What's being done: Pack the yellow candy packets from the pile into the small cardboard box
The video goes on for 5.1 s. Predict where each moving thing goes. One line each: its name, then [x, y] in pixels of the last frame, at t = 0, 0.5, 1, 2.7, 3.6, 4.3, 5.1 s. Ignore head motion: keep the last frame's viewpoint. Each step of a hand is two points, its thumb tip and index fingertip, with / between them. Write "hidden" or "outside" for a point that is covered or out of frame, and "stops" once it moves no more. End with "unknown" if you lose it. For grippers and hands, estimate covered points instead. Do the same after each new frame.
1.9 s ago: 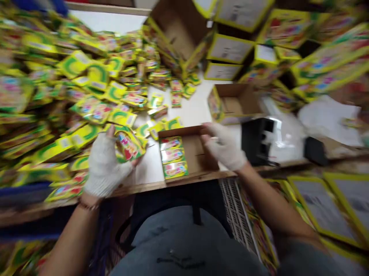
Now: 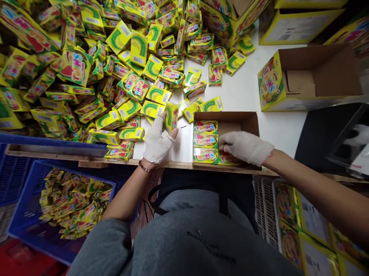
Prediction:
small cardboard box: [226, 140] [226, 140] [226, 140] [230, 142] [224, 140] [217, 139] [217, 138]
yellow candy packet: [171, 117] [234, 134] [228, 141] [236, 142] stops
yellow candy packet: hidden hidden [158, 135] hidden hidden hidden [235, 125]
left hand: [177, 130]/[172, 114] [167, 144]/[177, 136] [159, 136]/[167, 130] [225, 141]/[224, 132] [237, 140]/[241, 132] [234, 129]/[238, 122] [224, 122]/[237, 117]
right hand: [221, 146]/[218, 149] [237, 130]/[237, 134] [228, 138]/[224, 136] [227, 123]/[227, 126] [248, 117]/[238, 117] stops

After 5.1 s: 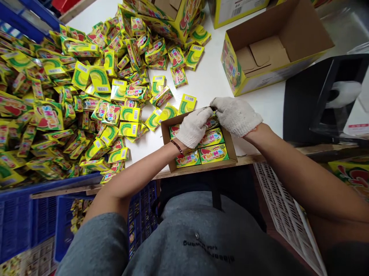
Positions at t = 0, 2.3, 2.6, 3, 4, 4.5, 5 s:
yellow candy packet: [211, 123] hidden [197, 132] stops
yellow candy packet: [168, 114] [188, 144] [187, 162] [182, 165] stops
yellow candy packet: [129, 129] hidden [135, 128] [162, 132] [165, 137] [180, 133] [181, 131]
yellow candy packet: hidden hidden hidden [129, 141] [129, 141] [129, 141] [147, 150]
left hand: [200, 122]/[212, 113] [145, 141]/[146, 129] [137, 140]/[137, 126] [157, 139]/[159, 131] [148, 137]/[159, 141] [161, 131]/[163, 122] unknown
right hand: [216, 110]/[211, 111] [196, 143]/[193, 144] [194, 155]/[194, 159] [181, 143]/[174, 132] [178, 131]/[173, 119] [188, 130]/[188, 128] [182, 137]/[176, 131]

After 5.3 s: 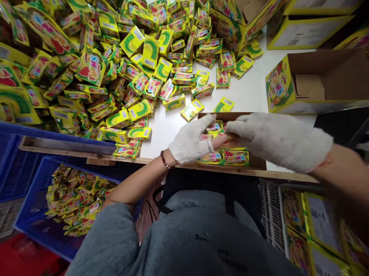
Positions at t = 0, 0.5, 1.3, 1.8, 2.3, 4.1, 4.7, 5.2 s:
yellow candy packet: [222, 138] [238, 157] stops
yellow candy packet: [174, 101] [177, 99] [245, 112] [242, 136] [235, 141] [231, 144] hidden hidden
yellow candy packet: [192, 110] [192, 110] [192, 110] [196, 106] [191, 98] [232, 128] stops
yellow candy packet: [202, 90] [202, 90] [202, 90] [202, 90] [202, 90] [205, 82] [217, 155] [208, 158]
yellow candy packet: [140, 133] [140, 133] [140, 133] [140, 133] [140, 133] [140, 133] [148, 129] [155, 125]
left hand: [224, 137]/[220, 126] [171, 108]/[175, 98] [236, 109]/[236, 118] [198, 110]/[199, 106] [183, 98]/[185, 106] [199, 93]/[197, 90] [157, 135]/[157, 130] [157, 126]/[153, 122]
right hand: [231, 140]/[224, 140] [237, 155]/[235, 155] [251, 109]/[236, 77] [251, 135]/[246, 136] [230, 142]/[231, 142] [232, 136]/[229, 131] [227, 153]/[216, 154] [219, 152]/[214, 155]

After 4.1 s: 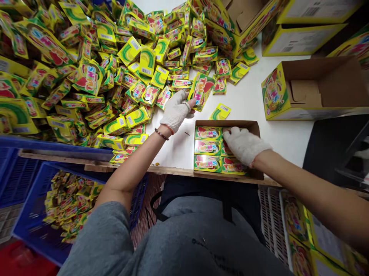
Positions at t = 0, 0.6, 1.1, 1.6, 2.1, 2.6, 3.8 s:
yellow candy packet: [201, 90] [214, 162] [205, 165] [201, 166] stops
yellow candy packet: [135, 140] [144, 136] [152, 133] [207, 138] [201, 148] stops
yellow candy packet: [137, 117] [137, 117] [137, 117] [137, 117] [141, 116] [203, 128] [198, 132]
left hand: [195, 101]/[193, 97] [154, 142]/[154, 137] [154, 134]/[150, 129] [196, 137]/[198, 118] [143, 121]/[144, 117] [203, 130]/[193, 116] [154, 124]/[148, 115]
right hand: [229, 142]/[227, 137] [224, 161]/[213, 161] [216, 159]/[212, 162] [219, 134]/[212, 118] [208, 146]/[208, 144] [215, 128]/[212, 124] [206, 135]/[198, 131]

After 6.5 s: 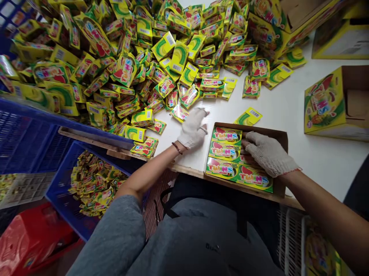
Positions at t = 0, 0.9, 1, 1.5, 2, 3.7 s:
yellow candy packet: [179, 114] [252, 140] [248, 139] [252, 139] hidden hidden
yellow candy packet: [190, 96] [190, 96] [191, 90] [212, 95] [273, 131] [272, 138]
left hand: [205, 122]/[209, 116] [216, 116]/[216, 108] [199, 107]/[197, 97] [207, 106]/[203, 88] [246, 128]/[257, 109] [261, 158]/[270, 145]

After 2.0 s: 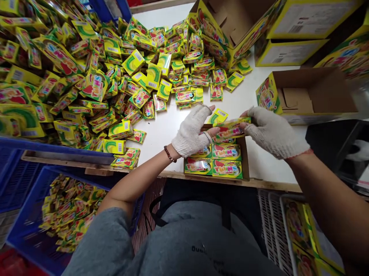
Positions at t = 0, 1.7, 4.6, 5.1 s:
yellow candy packet: [229, 129] [234, 135] hidden hidden
yellow candy packet: [185, 97] [185, 97] hidden [232, 134]
left hand: [213, 129]/[218, 112] [232, 153]/[238, 140] unknown
right hand: [239, 123]/[235, 120] [222, 117]/[213, 113] [228, 142]/[224, 142] [237, 126]/[233, 128]

